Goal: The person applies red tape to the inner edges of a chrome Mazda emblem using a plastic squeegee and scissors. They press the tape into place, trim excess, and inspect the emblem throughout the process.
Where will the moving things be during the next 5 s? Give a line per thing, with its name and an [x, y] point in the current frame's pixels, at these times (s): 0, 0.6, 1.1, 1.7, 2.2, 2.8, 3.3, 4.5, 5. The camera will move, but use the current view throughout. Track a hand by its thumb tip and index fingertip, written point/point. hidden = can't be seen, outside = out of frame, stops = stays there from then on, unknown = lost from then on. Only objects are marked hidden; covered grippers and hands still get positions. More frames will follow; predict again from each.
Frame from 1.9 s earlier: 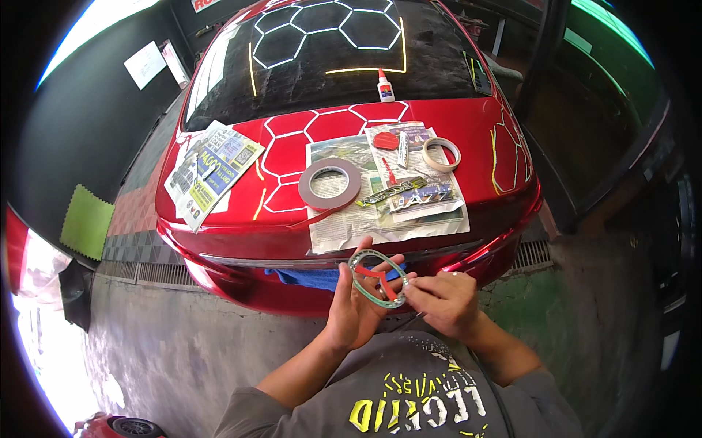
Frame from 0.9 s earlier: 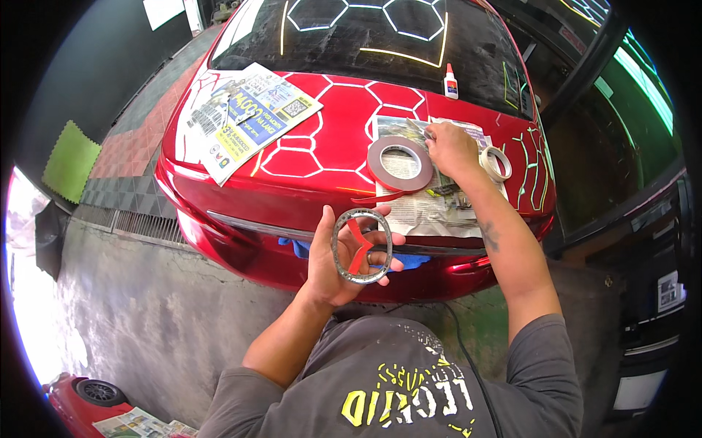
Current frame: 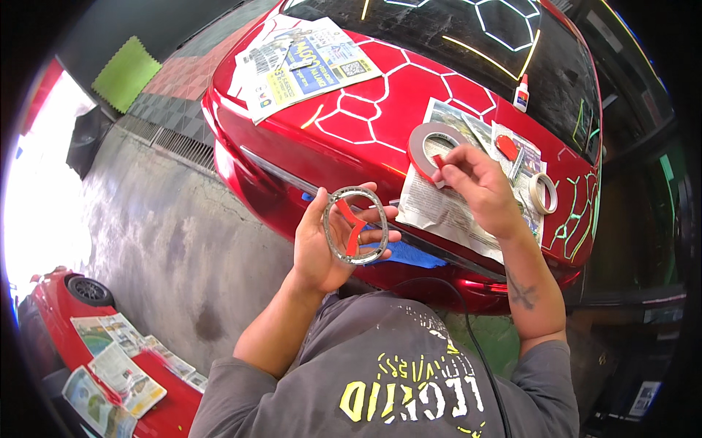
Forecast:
chrome Mazda emblem: [355, 226] [391, 235] [403, 238] [417, 195] [421, 214] [397, 206] stops
roll of red double-sided tape: [439, 151] [439, 157] [450, 160] [448, 158] stops
left hand: [317, 189]/[372, 185] [357, 197]/[410, 193] [377, 201]/[415, 215] [401, 190]/[406, 180] [418, 208]/[424, 189] [400, 187]/[404, 183] [404, 193]/[406, 186] [401, 190]/[405, 190] [402, 185]/[403, 194]
right hand: [445, 170]/[441, 172] [451, 174]/[448, 160] [443, 205]/[438, 189] [454, 186]/[452, 171] [442, 198]/[442, 179] [426, 196]/[430, 178] [423, 197]/[426, 181] [421, 195]/[421, 181] [420, 198]/[420, 182]

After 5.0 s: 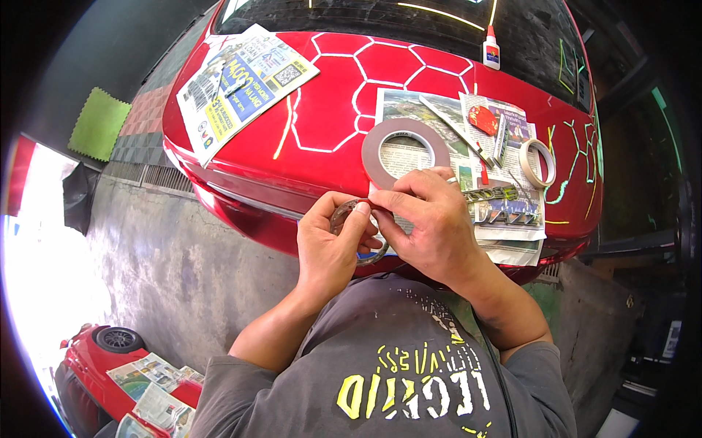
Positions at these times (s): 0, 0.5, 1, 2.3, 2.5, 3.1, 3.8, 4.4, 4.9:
chrome Mazda emblem: [359, 232] [355, 233] [373, 256] [362, 228] [363, 227] [359, 230] [364, 231] [365, 236] [371, 238]
left hand: [360, 202]/[365, 210] [357, 206]/[358, 212] [361, 227]/[368, 231] [359, 190]/[360, 201] [356, 189]/[358, 201] [359, 196]/[357, 203] [350, 188]/[357, 198] [350, 192]/[360, 198] [357, 194]/[363, 202]
right hand: [382, 214]/[377, 198] [379, 217]/[377, 199] [381, 239]/[374, 223] [387, 199]/[402, 199] [384, 198]/[398, 198] [378, 197]/[388, 195] [386, 191]/[390, 185] [387, 216]/[383, 209] [385, 217]/[386, 211]

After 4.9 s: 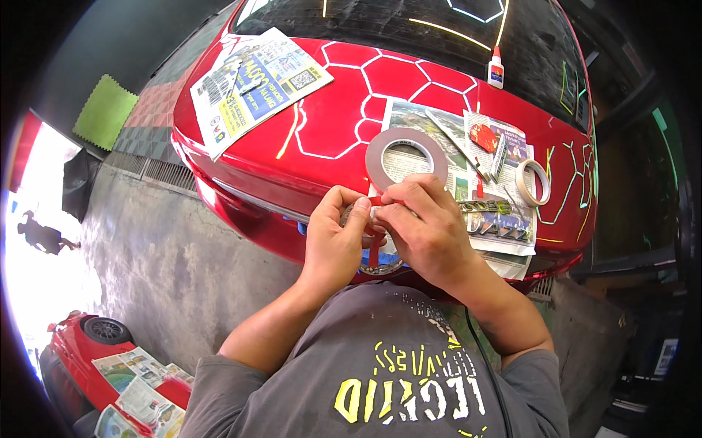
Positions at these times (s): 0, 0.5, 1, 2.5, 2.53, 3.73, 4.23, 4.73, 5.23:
chrome Mazda emblem: [373, 240] [362, 237] [365, 233] [371, 231] [371, 231] [385, 240] [386, 253] stops
left hand: [362, 197]/[367, 205] [364, 200]/[368, 203] [373, 200]/[374, 206] [376, 198]/[376, 200] [376, 197]/[376, 200] [369, 203]/[379, 206] [381, 211]/[376, 227] [377, 208]/[377, 220] [376, 217]/[377, 224]
right hand: [388, 220]/[390, 214] [528, 180]/[547, 157] [397, 203]/[402, 203] [397, 199]/[407, 204] [397, 200]/[407, 204] [403, 229]/[417, 233] [401, 236]/[413, 238] [406, 231]/[416, 234] [403, 236]/[414, 240]

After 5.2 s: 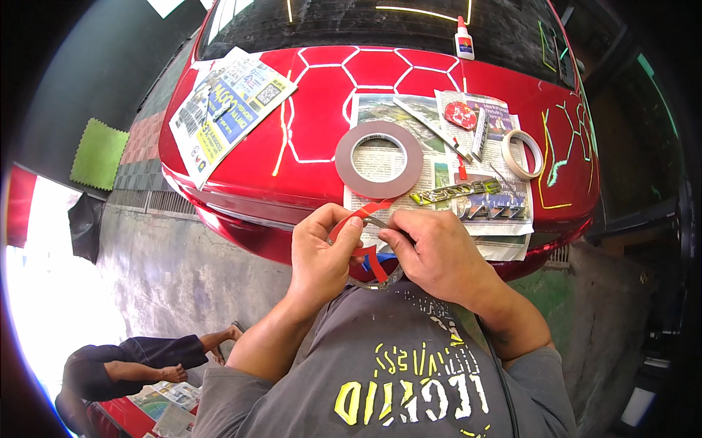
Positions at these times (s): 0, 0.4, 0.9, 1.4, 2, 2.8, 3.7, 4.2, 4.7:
chrome Mazda emblem: [370, 253] [373, 249] [377, 248] [362, 242] [351, 240] [350, 244] [357, 245] stops
slim metal utility knife: [432, 129] [432, 129] [432, 129] [432, 129] [427, 124] [429, 199] [387, 238] [385, 233] [382, 232]
left hand: [357, 218]/[360, 225] [346, 220]/[366, 218] [352, 217]/[363, 220] [340, 214]/[353, 211] [345, 212]/[353, 211] [345, 211]/[350, 211] [349, 221]/[344, 225] stops
right hand: [386, 234]/[399, 236] [393, 228]/[406, 231] [392, 230]/[404, 232] [384, 229]/[393, 230] [451, 144]/[458, 138] [451, 227]/[447, 196] [412, 265]/[385, 233] [406, 267]/[384, 229] [401, 266]/[381, 229]

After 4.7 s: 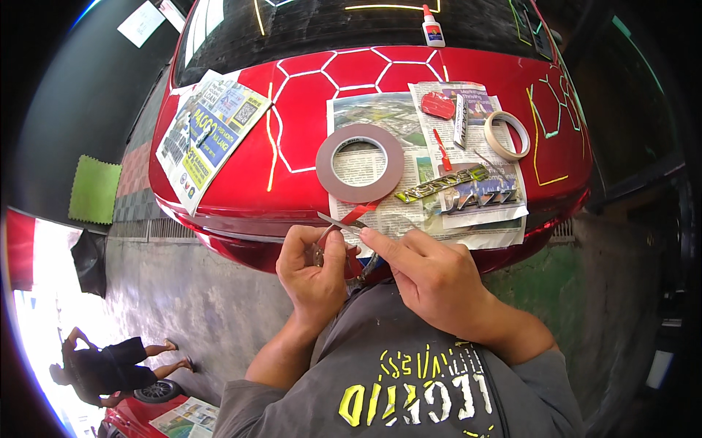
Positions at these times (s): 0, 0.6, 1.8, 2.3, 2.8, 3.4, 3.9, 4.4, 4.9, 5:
chrome Mazda emblem: [349, 255] [349, 254] [345, 253] [366, 263] [371, 270] [350, 251] [354, 262] [367, 273] stops
slim metal utility knife: [370, 237] [369, 231] [402, 239] [398, 230] [396, 235] [398, 227] [418, 226] [407, 250] [410, 246] [412, 243]
left hand: [335, 231]/[333, 238] [335, 232]/[333, 237] [323, 233]/[320, 238] [336, 241]/[340, 231] [350, 238]/[356, 241] [348, 225]/[348, 218] [367, 242]/[360, 231] [384, 259]/[381, 248] [388, 272]/[384, 258] [388, 269]/[383, 256]
right hand: [395, 268]/[368, 234] [393, 258]/[367, 226] [396, 243]/[385, 206] [387, 256]/[386, 237] [383, 262]/[380, 250] [383, 261]/[386, 248] [414, 246]/[406, 231] [411, 254]/[409, 239] [408, 252]/[413, 237] [410, 248]/[415, 235]

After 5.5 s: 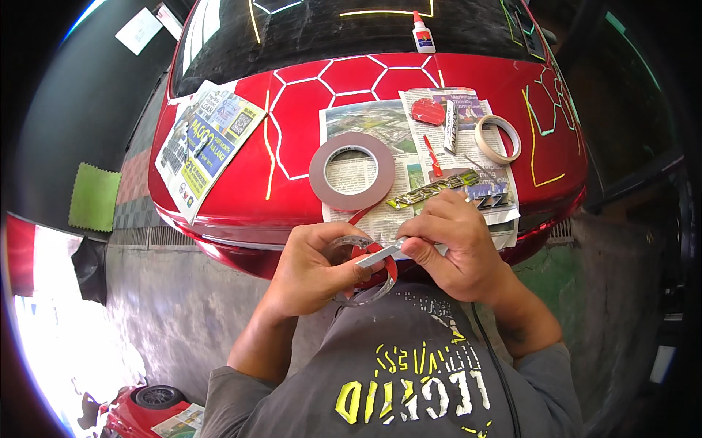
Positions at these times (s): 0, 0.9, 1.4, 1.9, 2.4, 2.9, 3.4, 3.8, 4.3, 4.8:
chrome Mazda emblem: [361, 270] [361, 257] [388, 249] [399, 232] [400, 239] [404, 231] [390, 194] [404, 193] [408, 192] [419, 194]
slim metal utility knife: [404, 243] [429, 203] [425, 212] [446, 228] [446, 230] [459, 200] [471, 198] [482, 204] [488, 222] [493, 238]
left hand: [378, 262]/[375, 251] [372, 235]/[372, 236] [350, 218]/[372, 203] [366, 227]/[375, 217] [364, 231]/[367, 227] [360, 220]/[364, 191] [327, 194]/[385, 209] [342, 198]/[389, 213] [369, 220]/[385, 215] [412, 262]/[362, 161]
right hand: [401, 248]/[410, 238] [416, 209]/[422, 209] [411, 224]/[420, 231] [415, 219]/[410, 211] [416, 220]/[404, 202] [423, 208]/[407, 188] [437, 194]/[417, 198] [446, 198]/[427, 207] [446, 206]/[429, 209] [448, 222]/[431, 223]

